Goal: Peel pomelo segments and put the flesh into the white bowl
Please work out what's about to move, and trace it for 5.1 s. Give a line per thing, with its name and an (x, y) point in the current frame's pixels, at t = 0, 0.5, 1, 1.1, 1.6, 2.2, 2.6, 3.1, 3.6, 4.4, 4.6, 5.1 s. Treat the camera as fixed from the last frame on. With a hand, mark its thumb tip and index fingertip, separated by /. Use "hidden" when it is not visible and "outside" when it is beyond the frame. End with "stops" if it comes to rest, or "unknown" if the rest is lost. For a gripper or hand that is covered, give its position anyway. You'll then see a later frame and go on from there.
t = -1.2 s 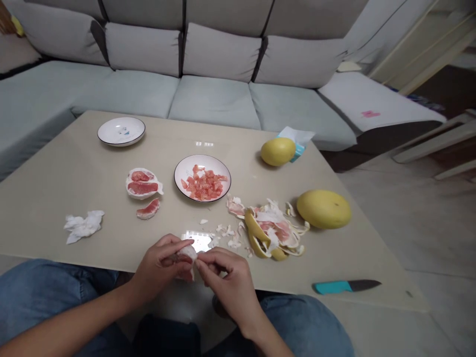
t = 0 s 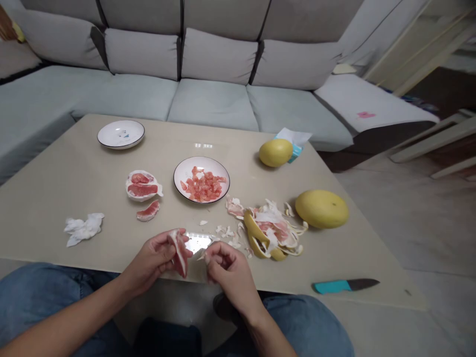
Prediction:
pink pomelo segment: (179, 252) (183, 259) (185, 251) (185, 253) (182, 266) (183, 261) (185, 259) (189, 252) (190, 259) (186, 267) (186, 265) (186, 258)
left hand: (177, 245)/(183, 231) (183, 255)/(189, 236) (187, 258)/(190, 242) (187, 259)/(192, 244) (182, 259)/(189, 244) (183, 254)/(192, 237) (191, 266)/(193, 245) (186, 259)/(192, 242) (184, 262)/(192, 251) (187, 255)/(192, 245) (186, 253)/(191, 243) (188, 259)/(187, 243)
right hand: (204, 256)/(208, 261) (213, 241)/(210, 248) (195, 258)/(189, 258) (197, 260)/(191, 263) (203, 252)/(206, 258) (219, 240)/(219, 246) (200, 255)/(197, 253) (202, 254)/(197, 255) (202, 258)/(196, 263) (205, 261)/(203, 269) (209, 252)/(212, 273) (197, 257)/(191, 260)

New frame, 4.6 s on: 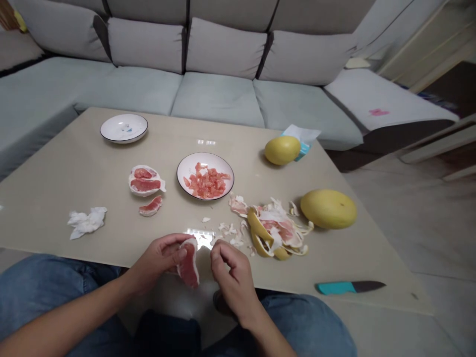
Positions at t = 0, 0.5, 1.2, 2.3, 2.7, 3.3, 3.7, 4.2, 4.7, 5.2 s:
pink pomelo segment: (189, 262) (189, 255) (190, 255) (188, 258) (187, 259) (185, 263) (181, 254) (181, 250) (185, 256) (187, 256)
left hand: (189, 249)/(193, 240) (191, 255)/(190, 240) (191, 259)/(192, 245) (193, 259)/(201, 249) (195, 265)/(201, 249) (189, 266)/(201, 253) (190, 266)/(194, 250) (188, 259)/(190, 243) (187, 260)/(196, 248) (185, 255)/(197, 249)
right hand: (212, 250)/(214, 270) (200, 254)/(193, 257) (198, 258)/(203, 267) (204, 259)/(205, 258) (205, 246)/(206, 250) (235, 224)/(237, 221) (235, 228)/(232, 219) (229, 231)/(226, 230) (208, 249)/(200, 247) (202, 254)/(197, 251)

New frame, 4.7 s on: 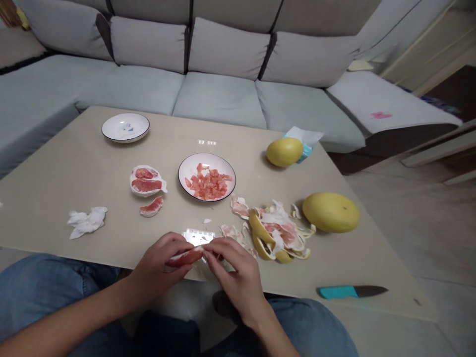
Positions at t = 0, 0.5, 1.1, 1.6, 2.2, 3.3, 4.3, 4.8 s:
pink pomelo segment: (187, 258) (188, 258) (187, 257) (190, 259) (189, 257) (180, 244) (182, 252) (190, 252)
left hand: (188, 262)/(197, 250) (186, 257)/(198, 251) (184, 257)/(197, 249) (185, 260)/(200, 252) (184, 259)/(199, 251) (187, 251)/(188, 241) (184, 258)/(186, 241) (186, 256)/(191, 238)
right hand: (210, 252)/(202, 249) (204, 256)/(198, 254) (206, 255)/(199, 251) (206, 253)/(201, 255) (205, 255)/(200, 253) (212, 247)/(205, 244) (205, 260)/(197, 253) (200, 263)/(194, 245)

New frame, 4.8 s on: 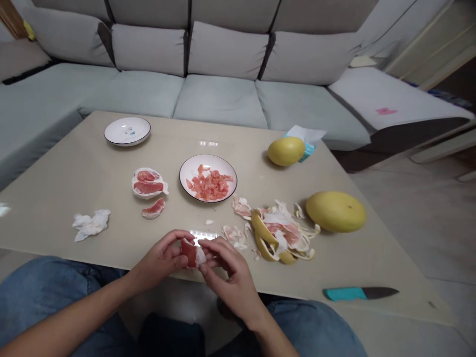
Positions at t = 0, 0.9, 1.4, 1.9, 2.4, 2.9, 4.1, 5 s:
pink pomelo segment: (192, 254) (195, 258) (199, 261) (201, 256) (200, 251) (201, 252) (202, 251) (197, 248)
left hand: (188, 257)/(193, 240) (195, 274)/(198, 247) (195, 277)/(204, 254) (195, 270)/(206, 252) (193, 264)/(205, 246) (194, 265)/(206, 246) (194, 260)/(206, 246) (197, 254)/(200, 247)

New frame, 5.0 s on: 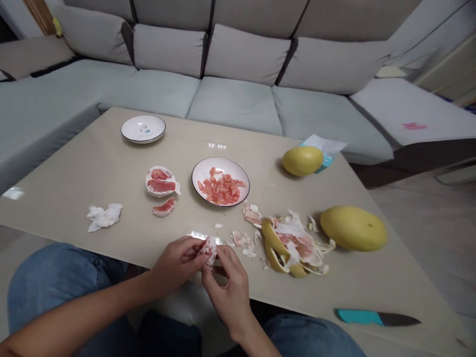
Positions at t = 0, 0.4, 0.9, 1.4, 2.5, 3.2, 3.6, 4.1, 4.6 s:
pink pomelo segment: (208, 251) (206, 251) (208, 248) (205, 249) (205, 246) (204, 255) (203, 252) (189, 238) (186, 235)
pink pomelo half-segment with white membrane: hidden hidden hidden hidden hidden hidden (212, 252) (221, 242) (234, 234)
left hand: (208, 257)/(211, 250) (200, 257)/(207, 253) (207, 252)/(209, 245) (206, 257)/(210, 250) (206, 250)/(208, 240) (203, 246)/(206, 237) (199, 237)/(201, 233) (191, 229)/(193, 224) (188, 226)/(192, 224)
right hand: (207, 263)/(201, 249) (206, 263)/(201, 249) (207, 258)/(201, 247) (208, 261)/(202, 242) (211, 252)/(209, 239) (211, 248)/(208, 243) (218, 244)/(213, 237) (230, 238)/(226, 230) (242, 229)/(243, 221)

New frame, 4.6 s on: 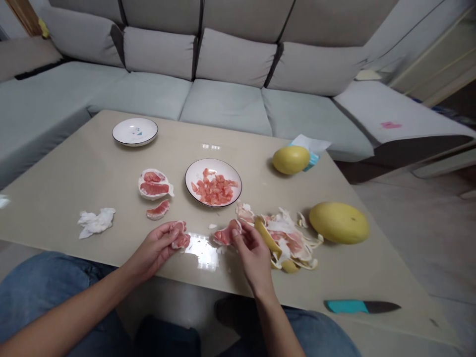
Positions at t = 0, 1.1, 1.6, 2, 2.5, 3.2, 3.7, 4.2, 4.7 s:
pink pomelo segment: (180, 237) (205, 249) (197, 257) (197, 258) (196, 256) (192, 253) (189, 249) (188, 261) (185, 261)
left hand: (182, 229)/(185, 226) (196, 249)/(202, 241) (200, 254)/(201, 254) (198, 250)/(200, 252) (198, 249)/(201, 244) (199, 259)/(193, 247) (191, 253)/(194, 243) (200, 266)/(205, 259) (203, 265)/(201, 263)
right hand: (234, 229)/(236, 221) (214, 243)/(206, 236) (208, 253)/(200, 241) (206, 255)/(204, 248) (205, 259)/(204, 245) (198, 256)/(201, 262) (200, 263)/(205, 267) (213, 254)/(215, 260) (207, 260)/(208, 267)

